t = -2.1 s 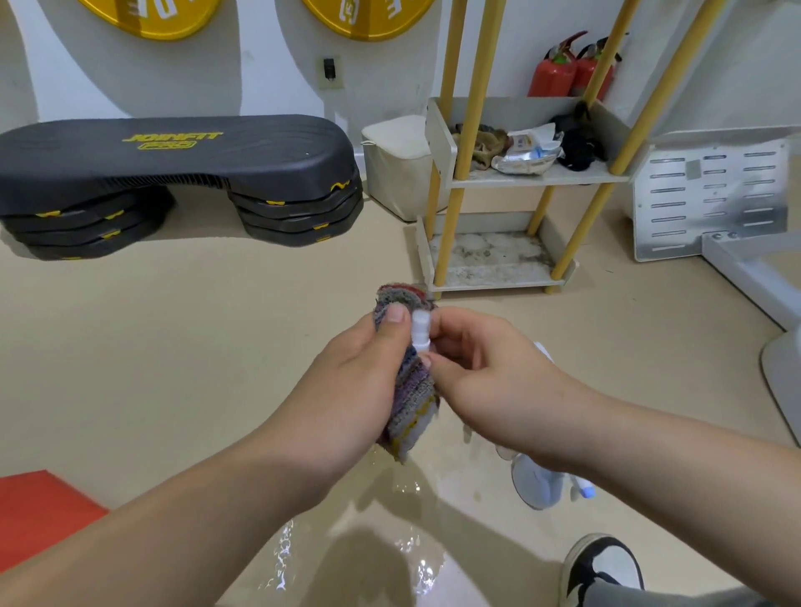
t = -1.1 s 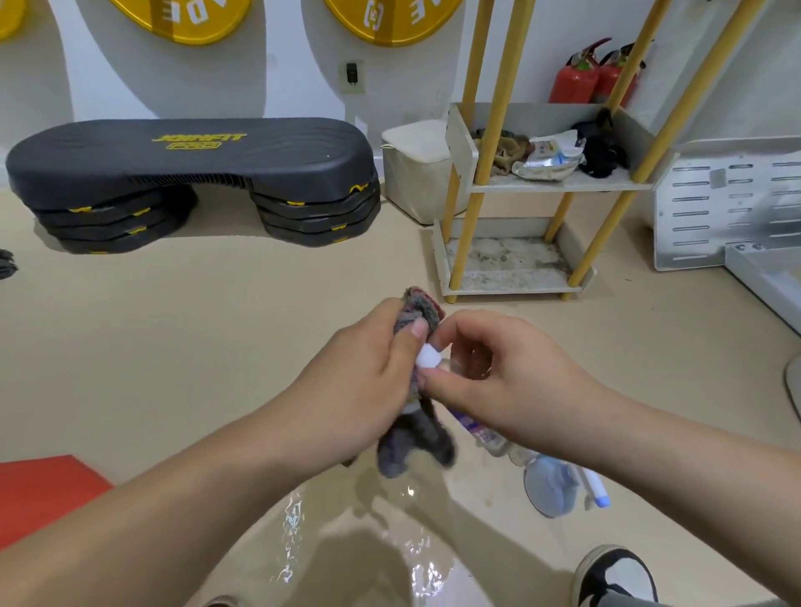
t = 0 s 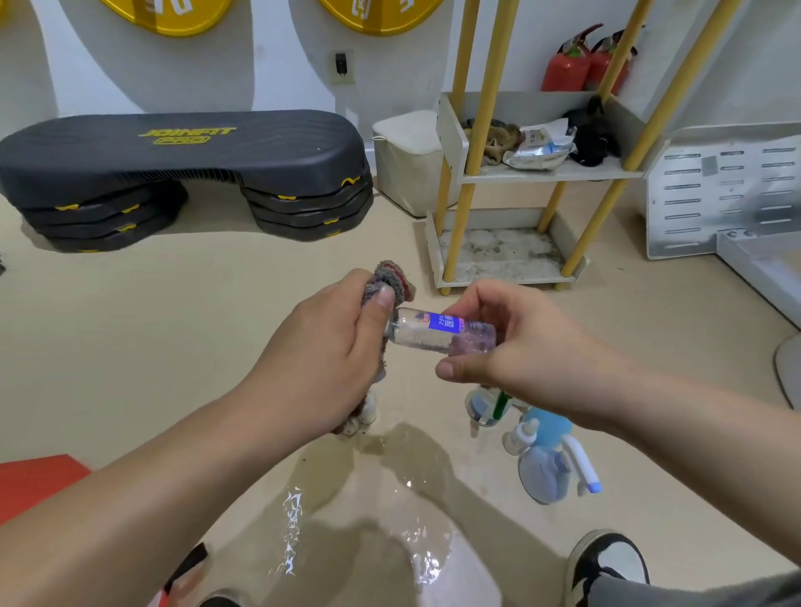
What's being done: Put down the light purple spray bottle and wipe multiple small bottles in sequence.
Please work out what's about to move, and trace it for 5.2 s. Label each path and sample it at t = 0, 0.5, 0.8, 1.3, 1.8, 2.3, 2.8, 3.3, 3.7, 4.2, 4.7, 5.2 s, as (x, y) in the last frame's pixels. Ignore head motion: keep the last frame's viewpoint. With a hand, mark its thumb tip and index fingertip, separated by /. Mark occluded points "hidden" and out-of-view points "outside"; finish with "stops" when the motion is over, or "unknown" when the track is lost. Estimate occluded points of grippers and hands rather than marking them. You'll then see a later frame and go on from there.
striped knitted cloth: (379, 325) (356, 379) (409, 252) (385, 383) (342, 354) (410, 326) (406, 387) (437, 296) (433, 447) (419, 513) (434, 538) (418, 544)
small clear spray bottle with purple label: (432, 330) (416, 321) (437, 334) (439, 341) (421, 326) (444, 289) (421, 306) (468, 306) (444, 377) (495, 452) (517, 505) (516, 509)
left hand: (381, 286)/(386, 317) (304, 270)/(332, 300) (418, 309)/(422, 315) (384, 296)/(379, 344) (313, 264)/(321, 316) (400, 273)/(438, 286) (408, 280)/(439, 319) (436, 325)/(448, 343) (427, 378)/(447, 386) (431, 435)/(436, 467) (437, 488)/(440, 504) (438, 494)/(430, 513)
right hand: (436, 373)/(450, 337) (451, 334)/(439, 321) (444, 337)/(440, 342) (435, 349)/(420, 354) (460, 325)/(449, 343) (421, 320)/(422, 311) (430, 293)/(459, 314) (452, 289)/(468, 316) (453, 350)/(471, 353) (493, 433)/(500, 435) (518, 504)/(514, 505) (503, 534)/(516, 554)

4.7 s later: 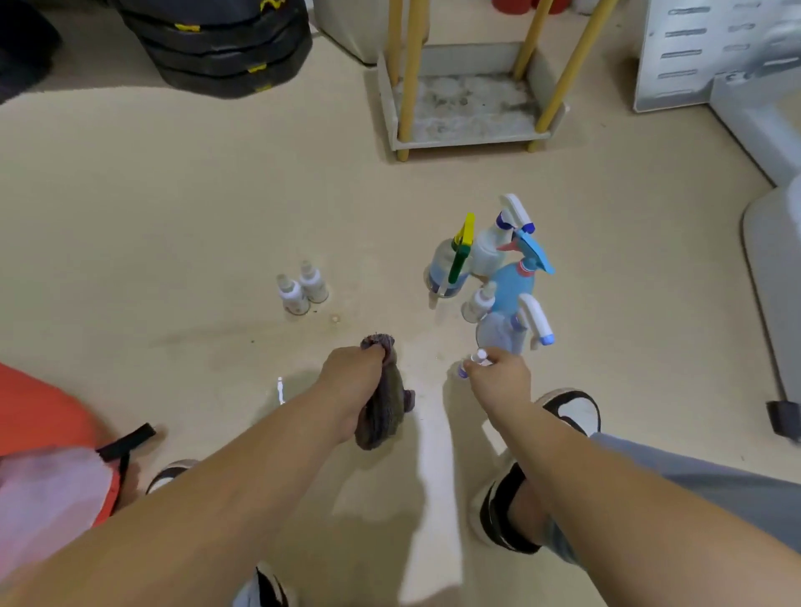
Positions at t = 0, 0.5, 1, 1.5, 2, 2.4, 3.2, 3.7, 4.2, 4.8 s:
striped knitted cloth: (382, 398) (365, 405) (292, 345) (279, 320) (288, 313) (244, 218) outside (253, 39) (291, 96) (265, 17)
small white spray bottle: (313, 283) (313, 283) (313, 283) (310, 282) (331, 281) (304, 209) (272, 210) (337, 173) (351, 201) (335, 144)
left hand: (384, 352)/(388, 367) (385, 358)/(376, 376) (302, 318)/(300, 350) (271, 290)/(264, 309) (248, 282)/(277, 304) (189, 167)/(224, 215) outside/(121, 49) (268, 14)/(276, 84) (285, 46)/(306, 112) (271, 20)/(341, 52)
right hand: (471, 365)/(467, 365) (455, 392)/(468, 408) (348, 332)/(361, 346) (298, 289)/(304, 273) (320, 281)/(332, 275) (284, 208)/(299, 218) (192, 123)/(246, 154) (283, 131)/(322, 140) (309, 168)/(336, 175) (322, 111)/(307, 116)

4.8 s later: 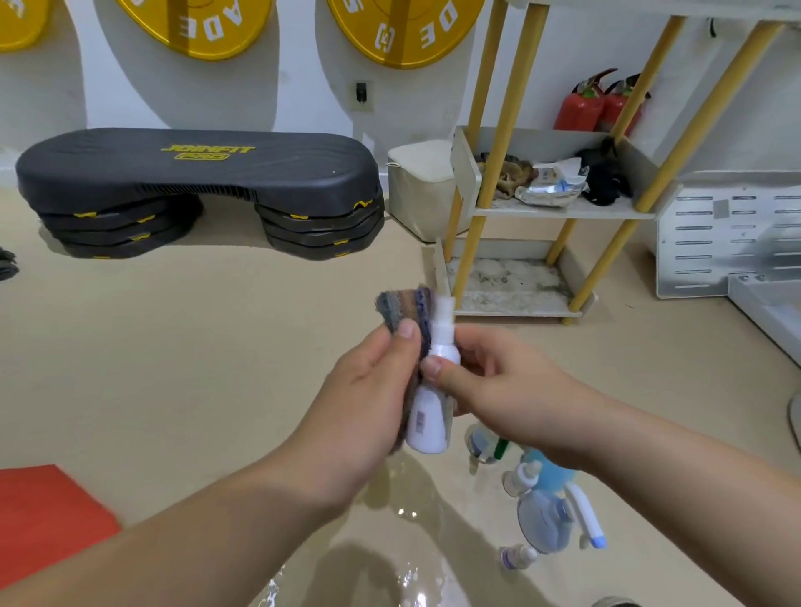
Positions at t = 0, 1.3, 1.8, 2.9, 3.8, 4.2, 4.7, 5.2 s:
striped knitted cloth: (408, 319) (412, 404) (430, 433) (428, 357) (390, 434) (400, 429) (391, 430) (420, 419)
small white spray bottle: (433, 382) (442, 356) (452, 339) hidden (426, 373) (438, 366) (429, 367) (429, 375)
left hand: (413, 325)/(452, 339) (411, 338)/(439, 363) (420, 344)/(455, 351) (438, 345)/(433, 371) (415, 338)/(444, 375) (416, 330)/(442, 380) (408, 331)/(419, 380) (441, 337)/(437, 366)
right hand: (428, 362)/(415, 359) (447, 335)/(427, 330) (436, 336)/(419, 335) (429, 308)/(440, 347) (437, 338)/(440, 348) (442, 322)/(439, 338) (432, 316)/(451, 349) (432, 311)/(456, 344)

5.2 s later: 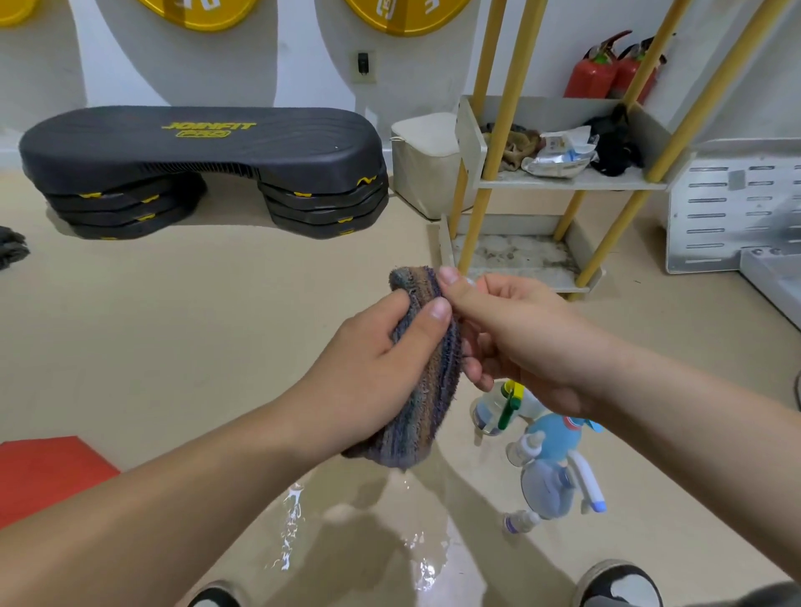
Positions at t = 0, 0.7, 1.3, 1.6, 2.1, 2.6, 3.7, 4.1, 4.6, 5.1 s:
striped knitted cloth: (423, 382) (394, 402) (401, 468) (413, 509) (419, 502) (393, 504) (313, 481) (310, 457) (327, 374) (389, 387)
small white spray bottle: (431, 336) (430, 344) (501, 439) (516, 477) (514, 469) (505, 487) (516, 484) stops
small white spray bottle: hidden hidden hidden hidden (353, 423) (353, 423) (343, 414) (357, 400) (373, 362) (445, 300)
left hand: (443, 300)/(440, 332) (400, 317)/(420, 359) (437, 390)/(400, 433) (476, 477)/(427, 485) (414, 496)/(414, 499) (407, 486)/(396, 488) (301, 449)/(305, 460) (294, 427)/(315, 433) (317, 349)/(350, 350) (403, 355)/(418, 339)
right hand: (435, 276)/(459, 310) (431, 309)/(450, 330) (493, 411)/(523, 410) (516, 453)/(532, 460) (521, 478)/(521, 468) (503, 477)/(513, 466) (344, 418)/(348, 408) (355, 396)/(372, 398) (364, 335)/(376, 348) (390, 268)/(408, 320)

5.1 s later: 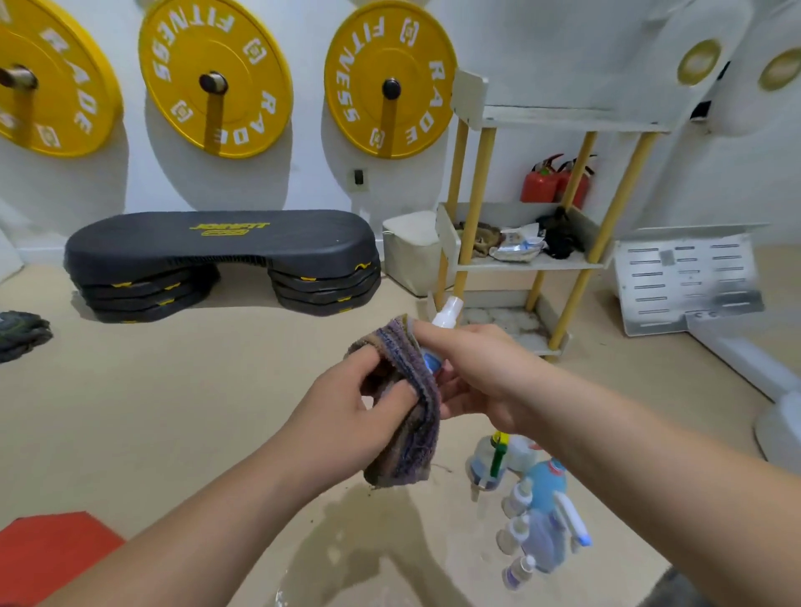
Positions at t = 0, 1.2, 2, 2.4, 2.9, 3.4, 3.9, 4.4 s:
striped knitted cloth: (403, 400) (410, 413) (383, 416) (409, 372) (399, 370) (380, 342) (385, 371) (395, 368)
small white spray bottle: (436, 344) (416, 354) (400, 373) (406, 390) (413, 412) (405, 403) (402, 395) (419, 378)
left hand: (411, 378)/(420, 369) (390, 347)/(416, 373) (391, 350)/(404, 370) (399, 344)/(406, 368) (394, 328)/(392, 352) (355, 301)/(387, 316) (376, 320)/(407, 329) (368, 322)/(395, 348)
right hand: (400, 325)/(411, 361) (397, 361)/(419, 370) (396, 380)/(391, 373) (408, 389)/(391, 383) (401, 371)/(390, 369) (389, 382)/(390, 379) (391, 376)/(401, 370) (408, 351)/(424, 355)

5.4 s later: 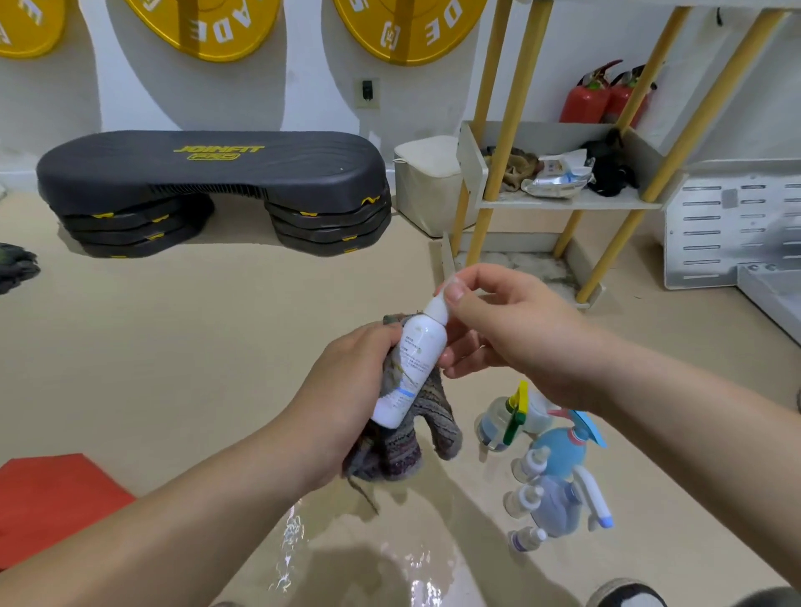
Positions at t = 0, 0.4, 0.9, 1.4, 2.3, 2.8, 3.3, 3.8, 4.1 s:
striped knitted cloth: (403, 426) (424, 329) (433, 350) (392, 387) (377, 395) (422, 358) (413, 416) (436, 483) (447, 527)
small white spray bottle: (412, 360) (418, 348) (426, 333) (434, 318) (424, 324) (439, 332) (426, 356) (514, 477) (560, 582)
left hand: (400, 332)/(415, 362) (423, 381)/(434, 389) (445, 360)/(434, 300) (371, 323)/(384, 359) (352, 331)/(371, 353) (422, 350)/(449, 317) (400, 364)/(435, 381) (440, 395)/(424, 419) (470, 467)/(459, 460)
right hand: (446, 291)/(441, 311) (456, 281)/(456, 298) (427, 296)/(429, 312) (450, 287)/(449, 302) (438, 293)/(428, 303) (445, 292)/(447, 338) (442, 316)/(452, 333) (552, 463)/(568, 468) (561, 556)/(573, 553)

